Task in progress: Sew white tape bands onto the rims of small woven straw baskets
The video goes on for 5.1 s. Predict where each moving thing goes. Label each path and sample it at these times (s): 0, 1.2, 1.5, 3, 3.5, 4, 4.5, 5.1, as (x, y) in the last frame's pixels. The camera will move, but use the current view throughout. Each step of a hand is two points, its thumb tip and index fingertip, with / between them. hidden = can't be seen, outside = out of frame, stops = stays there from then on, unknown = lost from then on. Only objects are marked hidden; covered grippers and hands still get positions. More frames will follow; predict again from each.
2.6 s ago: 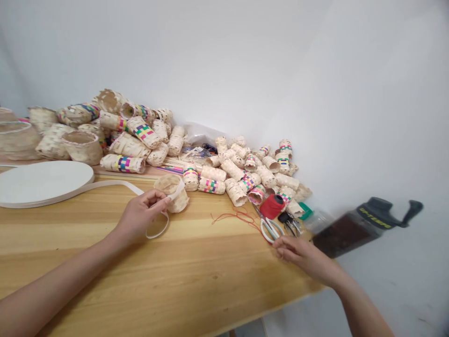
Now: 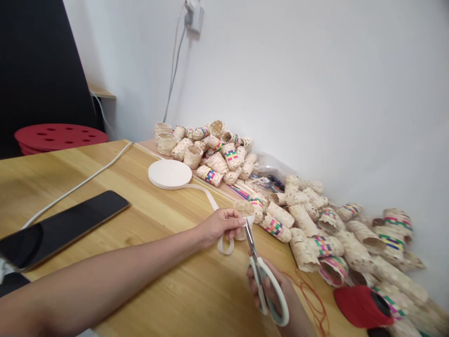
white-handled scissors: (260, 273) (258, 269) (257, 271) outside stops
small woven straw basket: (242, 219) (242, 219) (242, 219) (242, 219) (244, 227) (287, 229) (290, 230) (245, 245)
white tape strip: (247, 220) (242, 209) (242, 209) (247, 262) (247, 262) (247, 262) (256, 249) (242, 214)
left hand: (249, 221)/(241, 225) (252, 233)/(240, 234) (251, 234)/(239, 235) (249, 235)/(240, 236) (220, 252)/(233, 251) (189, 126)/(190, 125) (256, 256)/(244, 250) (238, 202)/(235, 205)
right hand: (262, 274)/(246, 270) (254, 278)/(249, 265) (248, 273)/(244, 261) unknown

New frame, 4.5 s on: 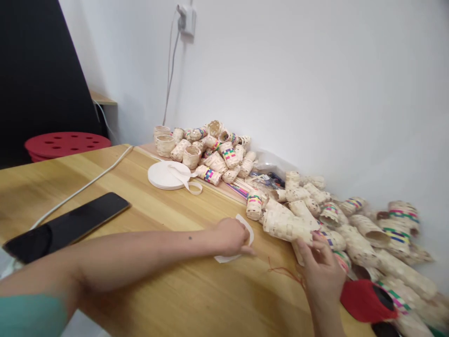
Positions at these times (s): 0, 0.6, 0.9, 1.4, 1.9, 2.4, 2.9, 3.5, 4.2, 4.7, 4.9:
small woven straw basket: (286, 225) (239, 239) (227, 246) (227, 246) (197, 242) (236, 233) (249, 243) (247, 243) (248, 241) stops
white tape strip: (246, 242) (215, 202) (221, 236) (213, 307) (180, 300) (189, 280) (229, 240) (246, 225) (251, 228) (245, 231) (235, 234)
left hand: (254, 252)/(242, 246) (233, 198)/(231, 202) (264, 232)/(269, 240) (197, 293)/(201, 303) (182, 245)/(177, 245) (238, 234)/(239, 235) (251, 234)/(250, 234) (247, 237)/(245, 237) (246, 238)/(246, 237) (245, 227)/(245, 213) (247, 235)/(243, 229)
right hand: (298, 239)/(304, 246) (249, 254)/(251, 239) (276, 242)/(271, 210) (241, 302)/(231, 296) (240, 299)/(234, 303) (244, 241)/(241, 236) (261, 237)/(260, 232) (260, 234)/(260, 222) (261, 234)/(258, 224) (265, 239)/(261, 242) (268, 240)/(266, 243)

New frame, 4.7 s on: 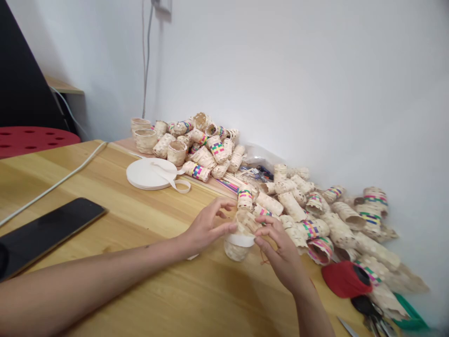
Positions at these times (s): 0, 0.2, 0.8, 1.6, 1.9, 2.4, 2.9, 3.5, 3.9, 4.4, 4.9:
small woven straw basket: (240, 238) (242, 238) (253, 244) (245, 253) (241, 261) (237, 272) (240, 266) (237, 250) (250, 265) (241, 249) (236, 240)
white tape strip: (239, 241) (233, 243) (244, 240) (245, 242) (242, 251) (238, 263) (241, 262) (233, 246) (236, 270) (234, 252) (232, 238)
left hand: (237, 226)/(236, 211) (239, 233)/(235, 227) (242, 243)/(233, 244) (233, 228)/(231, 232) (234, 229)/(233, 235) (235, 235)/(234, 239) (238, 230)/(246, 224) (249, 268)/(245, 212) (246, 292)/(256, 225) (241, 267)/(244, 207) (240, 250)/(238, 194)
right hand: (257, 236)/(254, 239) (261, 236)/(258, 240) (268, 239)/(267, 242) (267, 250)/(265, 255) (263, 258)/(262, 264) (263, 273)/(260, 279) (263, 268)/(260, 275) (259, 258)/(253, 253) (271, 239)/(255, 224) (263, 241)/(266, 251) (265, 240)/(265, 247)

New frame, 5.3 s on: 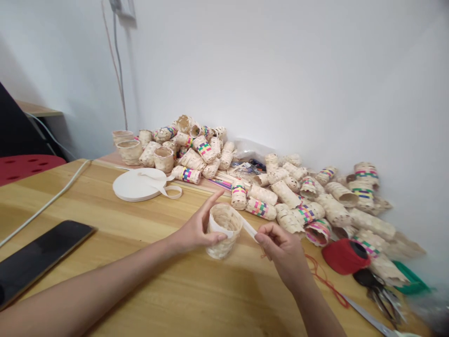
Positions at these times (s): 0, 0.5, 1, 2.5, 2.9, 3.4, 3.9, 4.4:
small woven straw basket: (224, 231) (224, 232) (224, 237) (224, 236) (223, 238) stops
left hand: (227, 237)/(221, 189) (227, 236)/(222, 190) (231, 240)/(225, 195) (230, 238)/(225, 197) (232, 237)/(226, 197) (233, 245)/(229, 200) (230, 240)/(227, 198) (230, 246)/(230, 202)
right hand: (254, 232)/(258, 241) (246, 238)/(247, 245) (241, 236)/(239, 240) (238, 236)/(235, 235) (242, 240)/(233, 235) (241, 246)/(235, 244) (248, 246)/(238, 251) (244, 245)/(235, 252)

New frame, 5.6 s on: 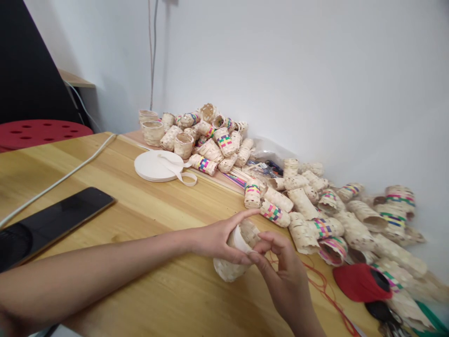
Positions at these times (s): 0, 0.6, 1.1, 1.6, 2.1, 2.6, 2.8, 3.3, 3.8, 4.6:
white tape strip: (241, 243) (241, 238) (240, 238) (242, 238) (242, 238) (242, 235) (242, 228) (242, 232) (242, 236) (245, 237)
left hand: (250, 267)/(257, 209) (247, 253)/(253, 206) (248, 257)/(254, 207) (251, 243)/(256, 207) (251, 252)/(254, 206) (251, 252)/(253, 206) (252, 243)/(251, 203) (250, 245)/(250, 203) (246, 254)/(254, 206) (255, 249)/(254, 207)
right hand: (254, 251)/(258, 237) (265, 247)/(260, 241) (256, 247)/(253, 246) (259, 247)/(256, 245) (259, 248)/(253, 245) (261, 244)/(254, 248) (271, 247)/(265, 254) (266, 249)/(260, 258) (256, 245)/(252, 249) (273, 244)/(263, 228)

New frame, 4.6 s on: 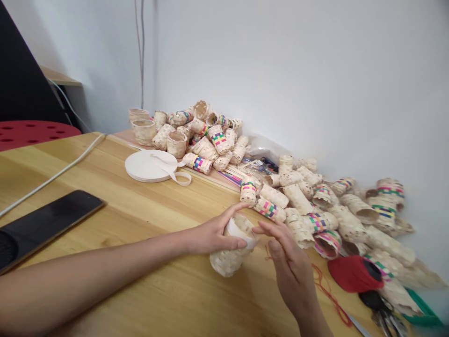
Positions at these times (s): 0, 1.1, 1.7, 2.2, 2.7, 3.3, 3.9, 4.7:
small woven straw basket: (232, 246) (237, 237) (239, 236) (234, 215) (231, 215) (223, 219) (224, 218) (229, 209)
white tape strip: (240, 235) (244, 233) (242, 236) (238, 215) (236, 204) (227, 216) (228, 219) (226, 195)
red thread with needle: (323, 284) (323, 284) (323, 284) (323, 284) (322, 287) (294, 278) (290, 268) (285, 257)
left hand: (249, 247)/(249, 204) (243, 240)/(251, 222) (249, 245)/(249, 238) (236, 217)/(237, 219) (231, 204)/(229, 206) (224, 217)/(223, 219) (224, 220)/(229, 221) (228, 229)/(231, 232)
right hand: (268, 240)/(257, 225) (257, 238)/(252, 240) (254, 240)/(250, 243) (272, 237)/(267, 234) (260, 253)/(262, 265) (235, 231)/(231, 229) (235, 231)/(229, 229) (234, 235)/(231, 246)

